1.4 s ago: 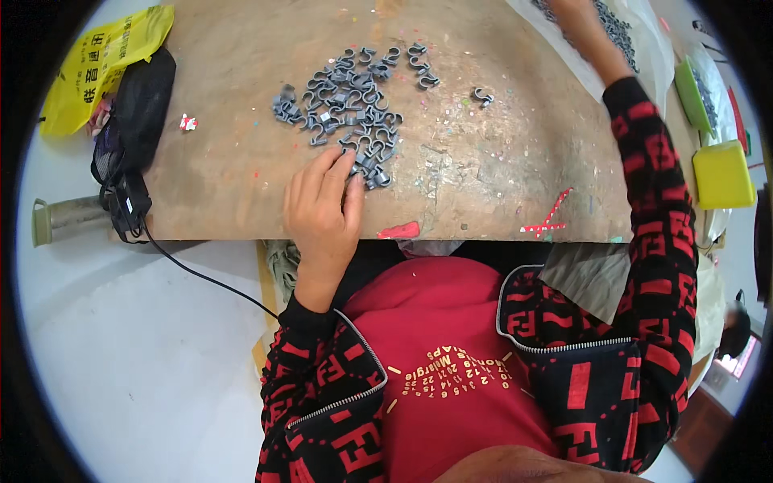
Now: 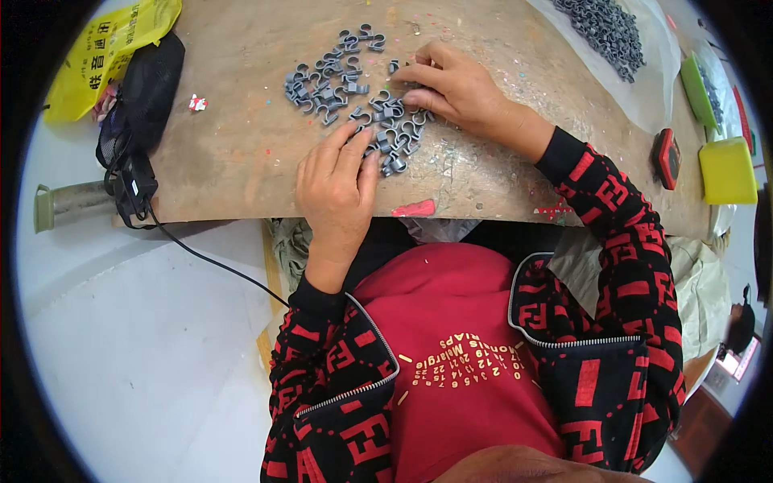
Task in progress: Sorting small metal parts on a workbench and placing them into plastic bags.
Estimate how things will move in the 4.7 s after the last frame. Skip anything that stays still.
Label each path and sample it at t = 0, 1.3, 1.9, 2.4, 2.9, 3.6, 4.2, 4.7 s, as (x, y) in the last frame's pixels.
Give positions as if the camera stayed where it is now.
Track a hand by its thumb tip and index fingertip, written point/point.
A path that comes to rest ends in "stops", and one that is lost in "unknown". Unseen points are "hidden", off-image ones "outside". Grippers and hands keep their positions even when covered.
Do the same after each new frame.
bunch of small grey clips: (332, 85) (332, 85) (332, 85) (332, 85) (332, 85) (332, 85) (332, 85) (323, 98)
left hand: (371, 156)/(367, 131) (364, 160)/(361, 131) (358, 171)/(356, 144) (365, 163)/(364, 136) (365, 161)/(364, 134) (364, 169)/(364, 143) (372, 167)/(371, 138) (373, 160)/(362, 121)
right hand: (413, 97)/(398, 74) (420, 102)/(402, 94) outside (479, 114)/(471, 49) (414, 84)/(401, 71) outside (426, 77)/(408, 22) (382, 138)/(344, 83)

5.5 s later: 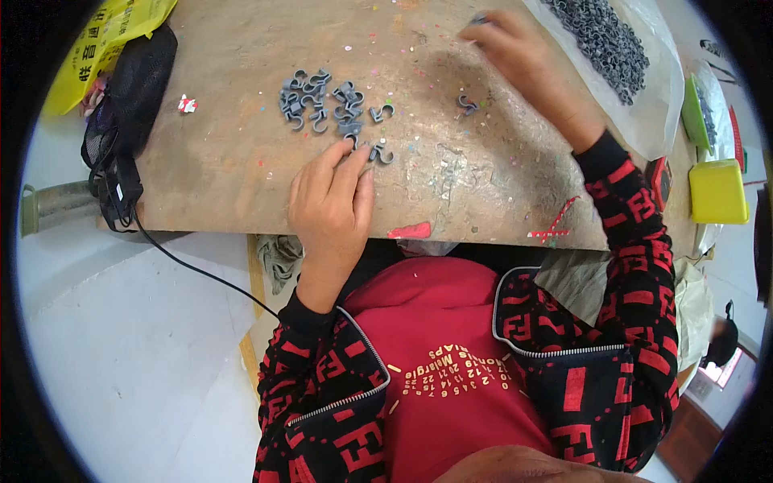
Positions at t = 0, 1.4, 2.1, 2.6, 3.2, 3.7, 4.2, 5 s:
bunch of small grey clips: (329, 106) (397, 78) (452, 101) (427, 99) (459, 77) hidden hidden hidden
small grey clip: hidden hidden hidden hidden hidden (592, 96) (577, 93) hidden
left hand: (364, 175)/(363, 150) (369, 173)/(378, 144) (364, 183)/(375, 154) (361, 171)/(371, 145) (366, 177)/(376, 150) (362, 178)/(370, 154) stops
right hand: (486, 47)/(470, 32) (384, 94)/(370, 76) (599, 14)/(595, 5) (412, 123)/(391, 83) (452, 83)/(449, 72) (619, 36)/(617, 20) (581, 100)/(573, 84) (631, 50)/(639, 28)

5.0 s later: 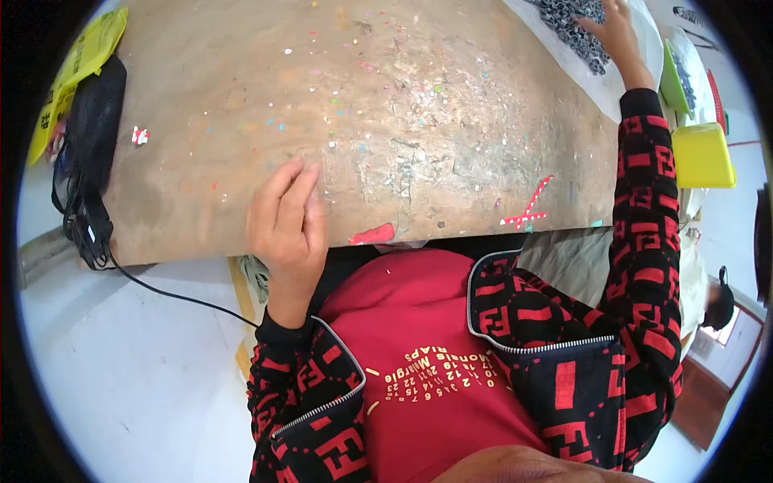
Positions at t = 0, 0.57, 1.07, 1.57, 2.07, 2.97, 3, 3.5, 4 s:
translucent white plastic bag of clips: (586, 39) (611, 38) (553, 118) (544, 102) (512, 128) (564, 130) (563, 129) (524, 110) (589, 146)
left hand: (307, 191)/(311, 168) (303, 200)/(309, 176) (394, 174)/(435, 141) (446, 31)/(463, 20) (436, 144)/(450, 136) (463, 84)/(461, 82) (463, 87)/(461, 84) (485, 132)/(493, 104) (474, 115)/(541, 115)
right hand: (590, 13)/outside (543, 21)/(544, 19) (526, 123)/(509, 108) (581, 157)/(591, 108) (499, 152)/(518, 96) (546, 170)/(603, 137) (549, 164)/(601, 132) (480, 115)/(501, 73) (517, 102)/(514, 76)

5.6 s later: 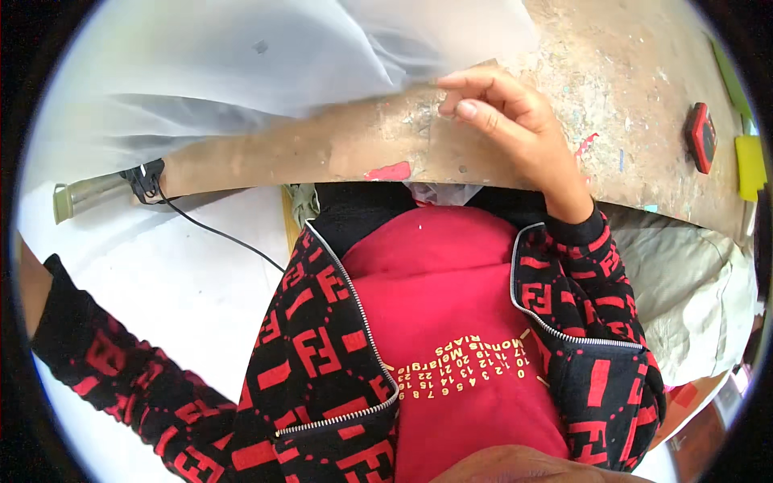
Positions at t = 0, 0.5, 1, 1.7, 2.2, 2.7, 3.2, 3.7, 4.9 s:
translucent white plastic bag of clips: hidden hidden (285, 59) (354, 68) (320, 74) (288, 81) (297, 80) (148, 115) (238, 339)
right hand: (455, 109)/(433, 84) (441, 135)/(422, 115) (327, 80)/outside unknown

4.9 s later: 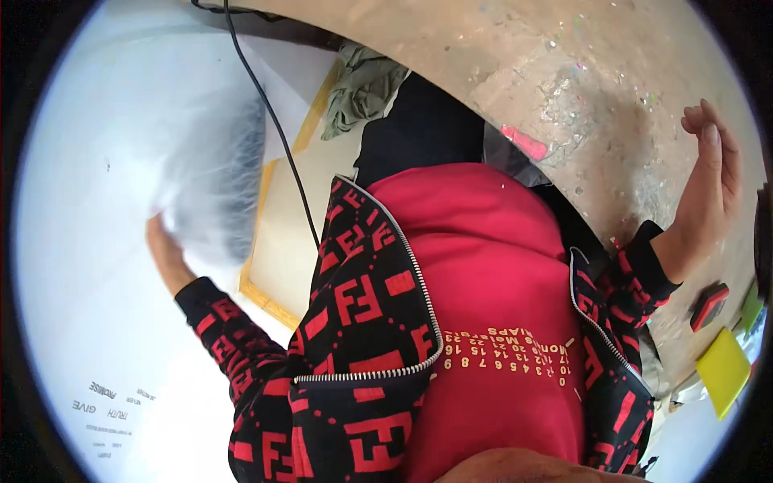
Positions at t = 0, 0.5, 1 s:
translucent white plastic bag of clips: (211, 181) (285, 123) hidden
left hand: (154, 211)/(163, 203) (250, 162)/(247, 158) (157, 51)/(120, 49)
right hand: (712, 126)/(705, 99) (688, 113)/(679, 90) (735, 198)/(742, 182)

